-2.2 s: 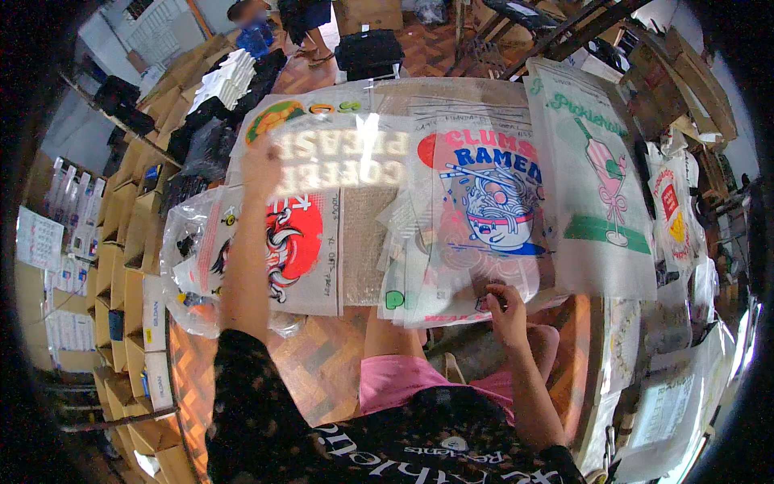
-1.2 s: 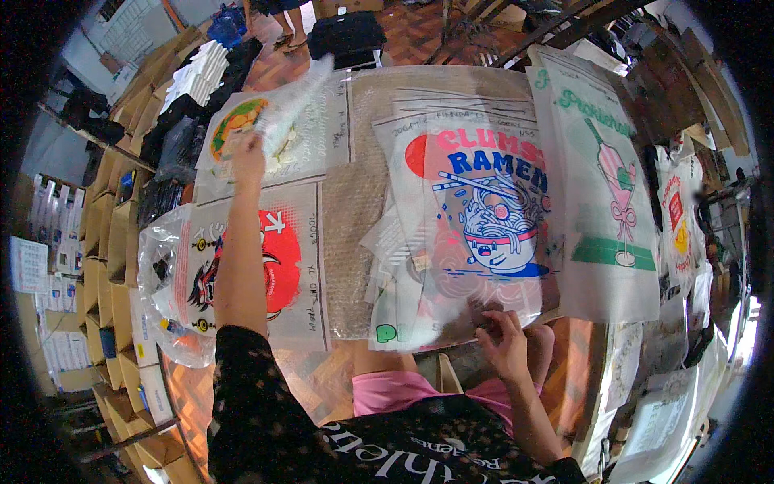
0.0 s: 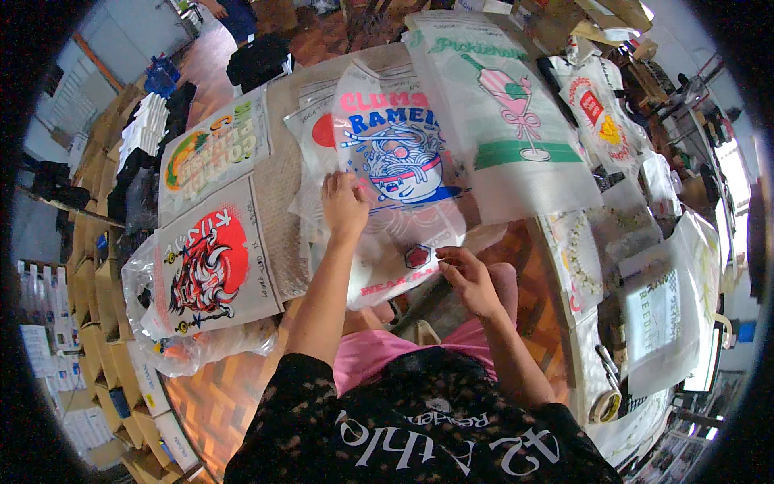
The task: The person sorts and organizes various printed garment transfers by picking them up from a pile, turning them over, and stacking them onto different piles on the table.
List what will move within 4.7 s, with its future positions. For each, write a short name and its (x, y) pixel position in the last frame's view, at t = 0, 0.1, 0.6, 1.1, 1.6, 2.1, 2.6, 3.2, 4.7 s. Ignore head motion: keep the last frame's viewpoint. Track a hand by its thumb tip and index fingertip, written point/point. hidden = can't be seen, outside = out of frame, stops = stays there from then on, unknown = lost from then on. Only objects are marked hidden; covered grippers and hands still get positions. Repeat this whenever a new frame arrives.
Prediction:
"Clumsy Ramen" transfer sheet: (397, 179) (402, 176) (351, 195) (346, 212) (363, 242) (668, 348) (640, 427) (625, 425) (635, 441)
red koi "Sumakoro" transfer sheet: (369, 181) (369, 181) (369, 181) (369, 181) (369, 181) (369, 181) (369, 181) (369, 181) (388, 170)
left hand: (363, 191)/(349, 170) (363, 188)/(354, 167) (301, 232)/(284, 213) (309, 277)/(297, 252) (321, 302)/(303, 268) (574, 336)/(596, 275) (575, 348)/(595, 312) (319, 241)/(292, 223) (345, 219)/(331, 193)
right hand: (443, 268)/(440, 253) (456, 268)/(454, 256) (465, 260)/(466, 246) (444, 259)/(447, 248) (439, 253)/(429, 225) (667, 392)/(697, 352) (614, 475)/(622, 471) (631, 459)/(636, 463) (510, 314)/(506, 306)

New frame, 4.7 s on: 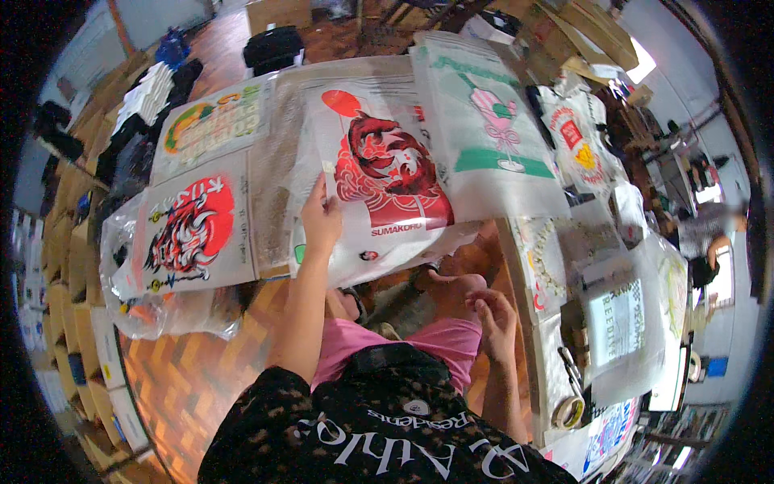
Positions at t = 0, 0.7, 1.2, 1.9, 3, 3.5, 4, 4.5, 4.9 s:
red koi "Sumakoro" transfer sheet: (381, 163) (192, 216) (200, 211) (190, 107) (193, 215) stops
red Mazda RX-7 car transfer sheet: hidden (367, 181) (367, 181) (367, 181) (373, 178) (197, 189) (199, 224) (221, 222) (252, 220)
left hand: (335, 199)/(327, 174) (121, 181)/(129, 169) (259, 224)/(249, 200) (158, 160)/(154, 139) (307, 176)/(300, 166) (153, 243)/(142, 237) (172, 275)/(160, 272) (197, 281)/(178, 275) (241, 290)/(235, 276)
right hand: (478, 304)/(475, 296) (479, 289)/(474, 284) (476, 298)/(471, 294) (473, 292)/(467, 289) (489, 316)/(485, 310) (480, 297)/(475, 294) (483, 296)/(477, 293) (484, 294)/(478, 292) (400, 309)/(394, 302)

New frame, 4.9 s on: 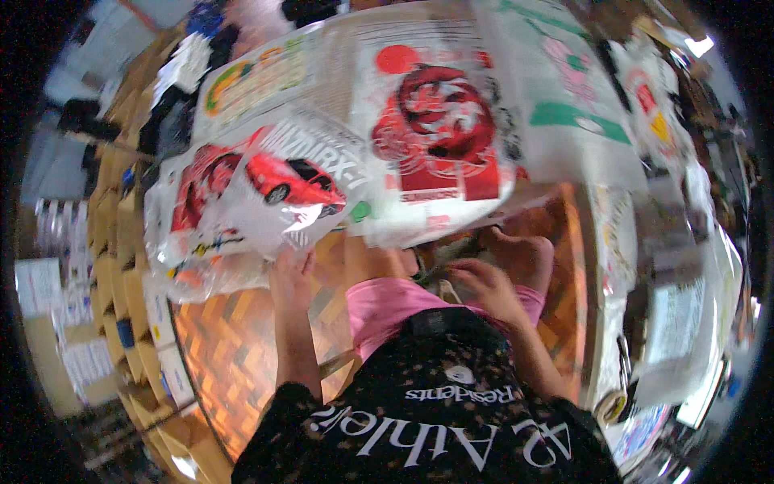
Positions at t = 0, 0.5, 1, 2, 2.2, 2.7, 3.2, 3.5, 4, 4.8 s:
red Mazda RX-7 car transfer sheet: (296, 179) (359, 245) (737, 268) (706, 292) (707, 299) (732, 291) hidden hidden hidden (718, 306)
left hand: (289, 252)/(283, 238) (361, 274)/(364, 253) (369, 215)/(360, 189) (355, 185)/(325, 165) (361, 186)/(332, 164) (365, 190)/(337, 169) (365, 188)/(341, 165) (361, 193)/(348, 169) (360, 183)/(335, 162) (375, 181)/(350, 155)
right hand: (462, 274)/(456, 265) (373, 207)/(366, 175) (730, 349)/(739, 337) (710, 355)/(719, 349) (711, 362)/(721, 354) unknown

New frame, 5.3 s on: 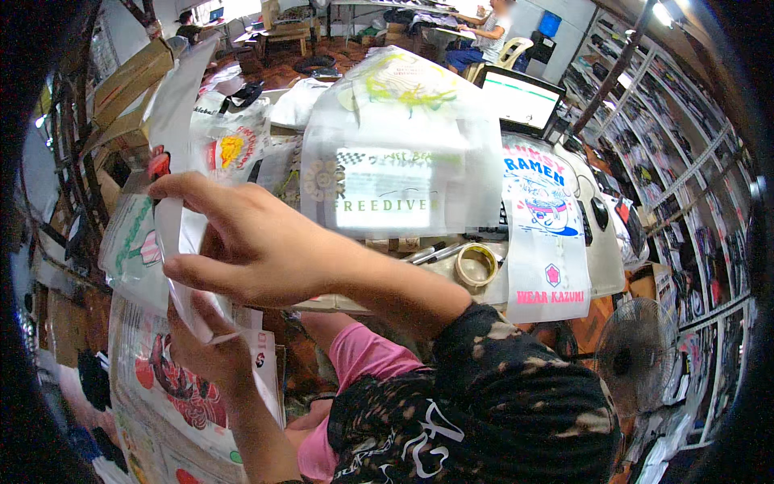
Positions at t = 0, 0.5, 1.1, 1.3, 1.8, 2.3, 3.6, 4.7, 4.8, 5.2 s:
red Mazda RX-7 car transfer sheet: (179, 181) (188, 403) (197, 428) (194, 426) (181, 417) (192, 428) (188, 416) (178, 454) (178, 465) (198, 474)
yellow-green "Freediver" transfer sheet: (403, 139) (401, 141) (410, 136) (408, 136) (417, 136) (380, 120) (384, 154) (204, 148) (214, 162) (302, 187)
left hand: (206, 296)/(165, 288) (172, 462)/(166, 463) (179, 468)/(177, 469) (178, 469)/(171, 468) (177, 472)/(181, 477) (180, 471)/(190, 480) (176, 463)/(170, 470) outside outside outside
right hand: (191, 257)/(174, 185) (480, 124)/(498, 125) (481, 101)/(499, 93) (484, 81)/(488, 71) (494, 67)/(487, 55) outside (469, 107)/(468, 106) (208, 4)/outside (250, 5)/outside (332, 86)/(325, 75)

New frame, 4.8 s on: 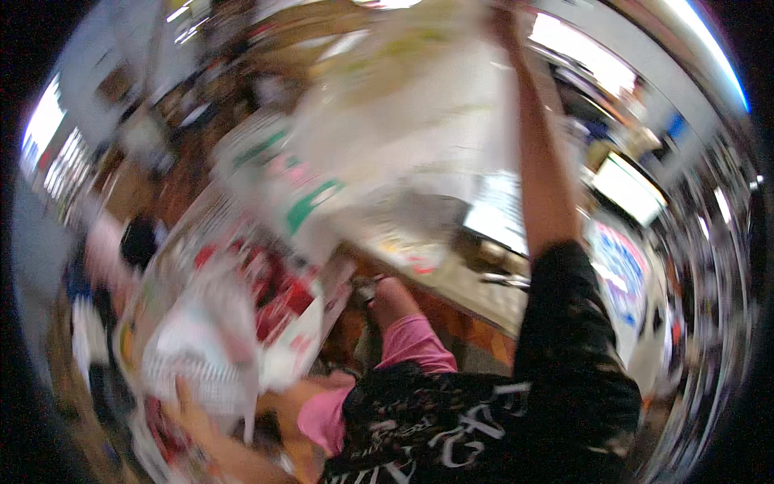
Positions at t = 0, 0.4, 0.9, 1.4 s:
red Mazda RX-7 car transfer sheet: (206, 339) (214, 358) (209, 361) (229, 336)
yellow-green "Freediver" transfer sheet: (405, 121) (450, 182) (441, 197) (443, 163)
left hand: (184, 376)/(170, 373) (189, 401)/(179, 399) (195, 403)/(186, 403) (252, 387)/(234, 373)
right hand: (485, 16)/(482, 6) (514, 113)/(511, 101) (491, 136)/(490, 126) (466, 66)/(456, 47)

